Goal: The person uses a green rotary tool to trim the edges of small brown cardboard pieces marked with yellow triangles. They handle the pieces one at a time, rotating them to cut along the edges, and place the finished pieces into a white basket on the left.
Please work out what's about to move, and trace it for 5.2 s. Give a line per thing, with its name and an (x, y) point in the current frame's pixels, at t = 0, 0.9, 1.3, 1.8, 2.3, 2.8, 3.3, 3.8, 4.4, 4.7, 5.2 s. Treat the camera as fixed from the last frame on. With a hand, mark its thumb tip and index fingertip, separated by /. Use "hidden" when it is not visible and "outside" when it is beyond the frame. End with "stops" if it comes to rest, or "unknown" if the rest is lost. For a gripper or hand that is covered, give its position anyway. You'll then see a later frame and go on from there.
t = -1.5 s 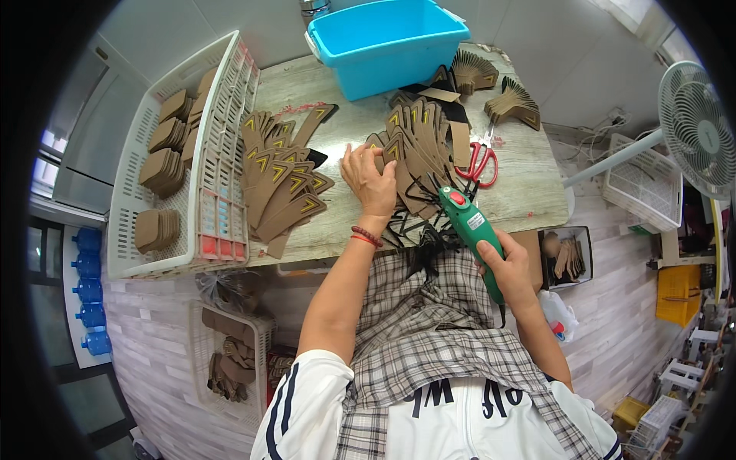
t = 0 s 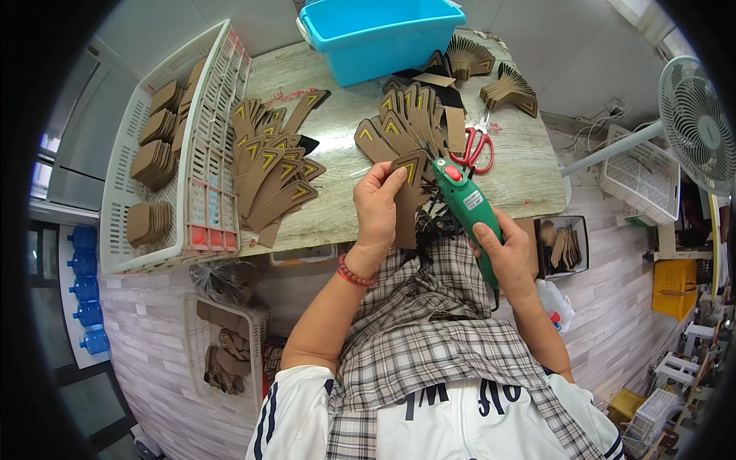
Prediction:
green electric cutting tool: (469, 207) (468, 214) (463, 221) (466, 207) (465, 212) (449, 208) (459, 202) (466, 208) (467, 213) (467, 217) (463, 222)
brown piece with yellow chevron: (406, 195) (388, 180) (380, 181) (276, 164) (262, 174) stops
brown piece with yellow chevron: (377, 146) (377, 146) (377, 146) (377, 146) (384, 153) (399, 172) (424, 193) (396, 205) (379, 186) (377, 180) (374, 190)
left hand: (401, 169)/(407, 163) (394, 164)/(395, 165) (387, 173)/(385, 172) (289, 155)/(282, 142) (373, 141)/(359, 136) (380, 149)/(384, 148) (407, 170)/(411, 170) (397, 174)/(401, 172) (386, 170)/(388, 164) (382, 170)/(382, 163) (385, 183)/(384, 178)
right hand: (475, 225)/(474, 209) (475, 236)/(474, 219) (473, 243)/(473, 222) (475, 226)/(473, 210) (471, 230)/(470, 219) (456, 230)/(458, 213) (465, 223)/(465, 207) (472, 229)/(471, 211) (474, 236)/(472, 215) (475, 240)/(474, 219) (475, 246)/(474, 222)

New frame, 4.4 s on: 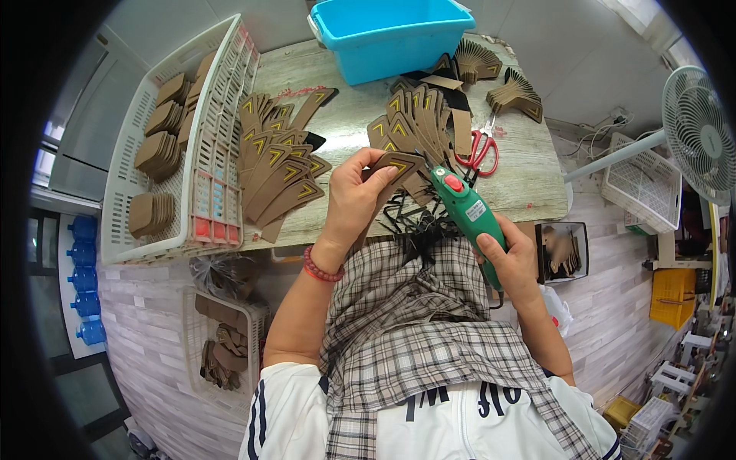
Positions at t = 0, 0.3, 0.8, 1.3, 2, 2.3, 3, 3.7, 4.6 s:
green electric cutting tool: (470, 214) (470, 218) (467, 223) (476, 216) (458, 212) (449, 214) (460, 213) (467, 208) (469, 216)
brown piece with yellow chevron: (386, 184) (384, 177) (381, 187) (281, 140) (268, 171) stops
brown piece with yellow chevron: hidden hidden hidden (389, 157) (381, 172) (366, 165) (416, 180) (427, 210) (386, 196)
left hand: (392, 169)/(394, 163) (388, 168)/(389, 162) (391, 182)/(390, 177) (293, 138)/(283, 118) (366, 149)/(360, 147) (361, 151)/(358, 145) (398, 160)/(398, 156) (413, 181)/(414, 176) (396, 167)/(399, 167)
right hand: (478, 236)/(476, 216) (478, 241)/(478, 221) (478, 247)/(477, 223) (485, 236)/(484, 218) (465, 231)/(465, 219) (455, 234)/(458, 220) (467, 233)/(467, 217) (474, 227)/(472, 212) (476, 237)/(475, 219)

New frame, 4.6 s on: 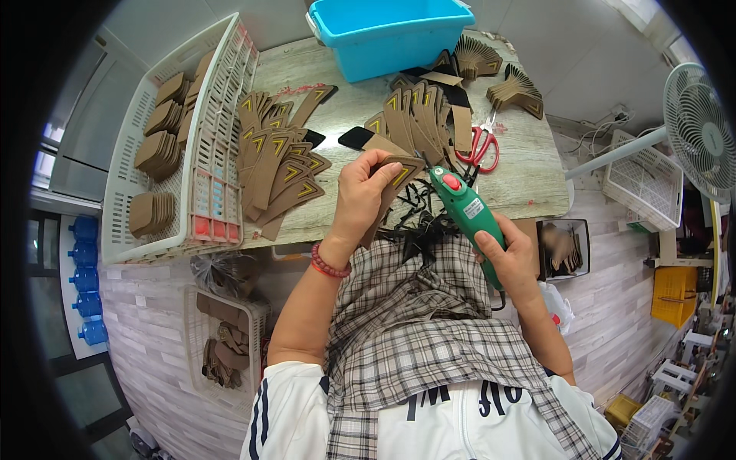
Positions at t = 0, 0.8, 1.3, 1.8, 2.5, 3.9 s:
brown piece with yellow chevron: (386, 193) (307, 170) (272, 184) stops
brown piece with yellow chevron: (377, 144) (377, 144) (380, 150) (391, 191) (413, 175) (389, 189)
left hand: (396, 164)/(399, 164) (323, 157)/(323, 156) (389, 137)/(356, 131) (375, 163)/(371, 154) (398, 157)/(399, 156) (397, 169)/(400, 166)

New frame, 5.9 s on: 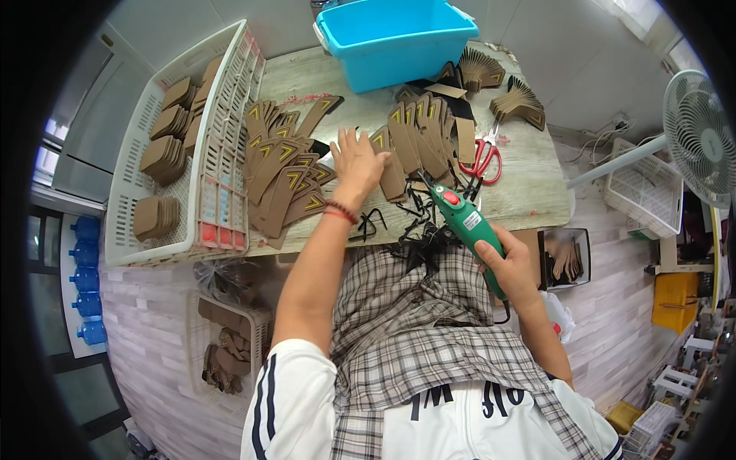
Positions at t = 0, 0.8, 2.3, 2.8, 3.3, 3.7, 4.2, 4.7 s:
green electric cutting tool: (469, 225) (463, 214) (480, 219) (476, 226) (471, 231) (461, 224) (471, 227) (475, 208)
brown piece with yellow chevron: (390, 167) (422, 176) (411, 197) (397, 185) (388, 189) (385, 200) (273, 166) (273, 166)
left hand: (379, 153)/(363, 129) (400, 156)/(401, 153) (408, 175)/(414, 169) (400, 174)/(403, 172) (397, 183)/(396, 182) (391, 190)/(389, 189) (395, 131)/(372, 115) (394, 129)/(397, 126)
right hand: (477, 244)/(476, 230) (469, 235)/(471, 220) (486, 238)/(484, 222) (482, 248)/(482, 229) (479, 255)/(479, 233) (472, 247)/(470, 227) (478, 245)/(476, 233) (479, 229)/(480, 215)

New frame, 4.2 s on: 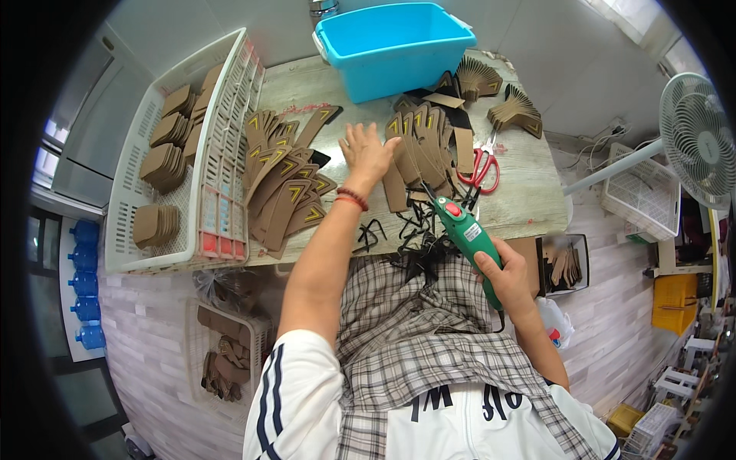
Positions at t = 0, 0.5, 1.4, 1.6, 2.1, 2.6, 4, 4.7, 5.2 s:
green electric cutting tool: (469, 237) (473, 218) (478, 215) (480, 214) (480, 222) (481, 228) (475, 233) (454, 236) (460, 232)
brown piece with yellow chevron: (403, 153) (401, 159) (447, 201) (445, 211) (420, 209) (403, 197) (266, 189) stops
brown piece with yellow chevron: hidden hidden (398, 171) (398, 171) (398, 171) (398, 171) (391, 175) (382, 194) (417, 200)
left hand: (394, 141)/(371, 124) (394, 140)/(396, 137) (433, 182)/(435, 179) (433, 189)/(435, 186) (415, 183)/(418, 174) (403, 179)/(407, 172) (391, 159)/(374, 141) (368, 181)/(360, 173) (401, 181)/(400, 177)
right hand: (476, 255)/(475, 242) (478, 238)/(478, 225) (481, 236)/(481, 221) (483, 236)/(482, 220) (485, 241)/(484, 225) (485, 249)/(485, 231) (480, 251)/(478, 238) (459, 254)/(460, 242) (465, 252)/(466, 237)

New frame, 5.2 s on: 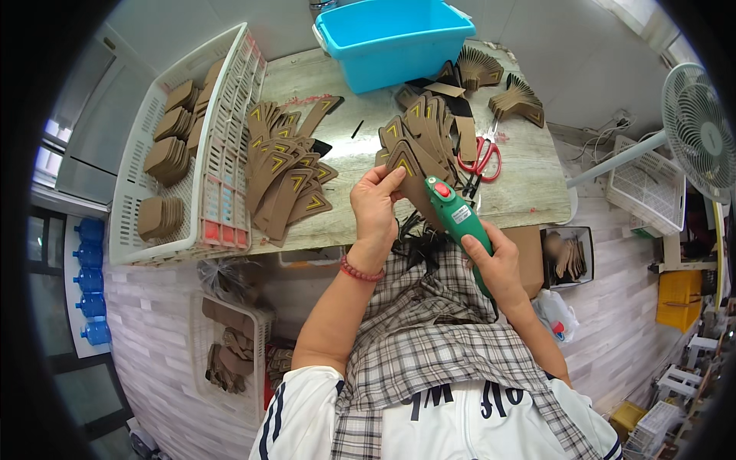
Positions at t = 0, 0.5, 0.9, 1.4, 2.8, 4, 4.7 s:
brown piece with yellow chevron: (415, 186) (431, 211) (403, 204) (390, 189) (282, 183) stops
brown piece with yellow chevron: hidden (383, 163) (383, 163) (383, 163) (383, 163) (412, 188) (408, 216)
left hand: (399, 168)/(398, 164) (417, 185)/(418, 182) (405, 179)/(407, 173) (397, 179)/(395, 172) (379, 162)/(364, 147) (397, 172)/(394, 172) (404, 190)/(404, 185)

